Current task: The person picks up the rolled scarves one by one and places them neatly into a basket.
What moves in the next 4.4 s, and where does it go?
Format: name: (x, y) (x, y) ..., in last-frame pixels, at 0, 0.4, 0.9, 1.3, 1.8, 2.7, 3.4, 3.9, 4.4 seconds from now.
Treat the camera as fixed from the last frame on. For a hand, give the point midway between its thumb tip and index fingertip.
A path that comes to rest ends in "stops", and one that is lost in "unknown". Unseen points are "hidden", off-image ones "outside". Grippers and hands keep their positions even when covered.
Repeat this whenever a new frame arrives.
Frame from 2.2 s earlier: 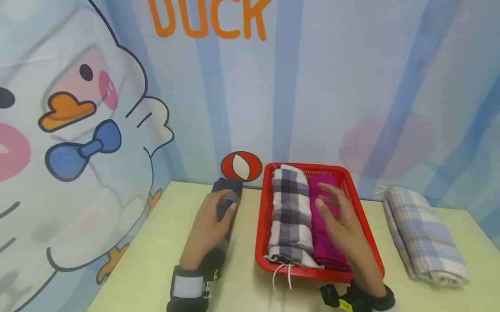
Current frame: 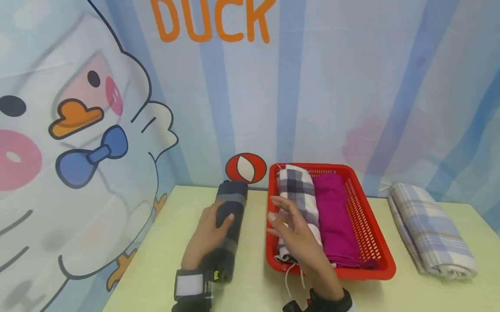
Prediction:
left hand: (229, 204) (225, 206) (222, 210) (220, 215) (222, 218) (223, 220) (225, 215) stops
right hand: (267, 202) (260, 205) (256, 209) (255, 209) stops

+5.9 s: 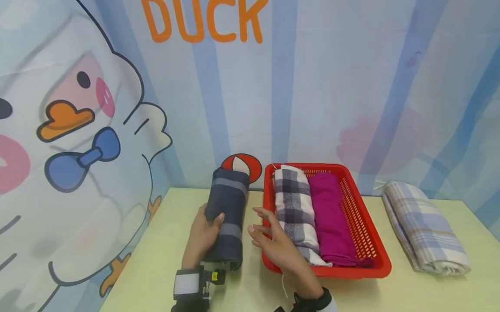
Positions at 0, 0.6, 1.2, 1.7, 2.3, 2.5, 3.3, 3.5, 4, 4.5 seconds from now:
navy rolled scarf with grey stripes: (227, 217) (228, 209) (236, 205) (239, 203) (252, 203) (256, 202) (271, 205) (274, 206) (283, 209) (286, 206)
left hand: (217, 205) (218, 200) (225, 196) (229, 194) (241, 193) (247, 193) (260, 195) (265, 196) (273, 199) (276, 197)
right hand: (250, 212) (251, 213) (251, 211) (252, 208) (265, 200) (269, 199) (280, 197) (286, 197) (287, 195) (289, 194)

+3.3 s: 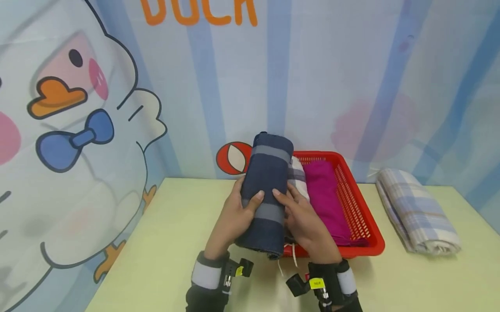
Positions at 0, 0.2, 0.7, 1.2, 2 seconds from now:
navy rolled scarf with grey stripes: (266, 191) (269, 191) (278, 193) (282, 191) (291, 190)
left hand: (256, 181) (261, 181) (268, 184) (271, 182) (284, 185)
right hand: (276, 183) (282, 182) (283, 180) (285, 179) (291, 176)

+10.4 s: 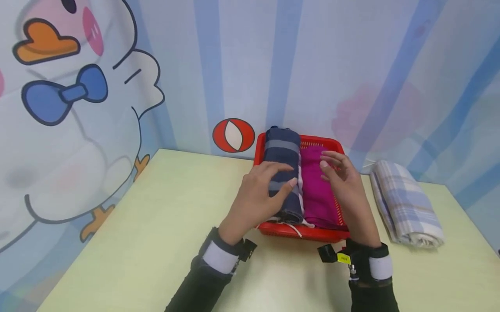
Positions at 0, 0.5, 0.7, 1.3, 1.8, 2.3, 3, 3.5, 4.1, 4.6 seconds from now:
left hand: (289, 176) (295, 174) (294, 169) (298, 171) (301, 172) (310, 172) (316, 167) (325, 173) (333, 178) (341, 183)
right hand: (314, 157) (318, 160) (321, 161) (338, 165) (364, 167) (386, 168) (399, 171) (394, 173) (400, 179) (403, 189)

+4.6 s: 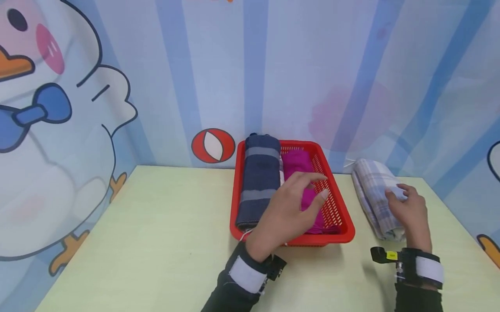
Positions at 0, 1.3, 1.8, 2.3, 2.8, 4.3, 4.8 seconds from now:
pale blue and white plaid rolled scarf: (384, 198) (385, 200) (387, 203) (386, 201) (387, 195) (388, 180) (389, 173)
right hand: (384, 185) (388, 210) (379, 212) (379, 206) (382, 200) (383, 186) (383, 182)

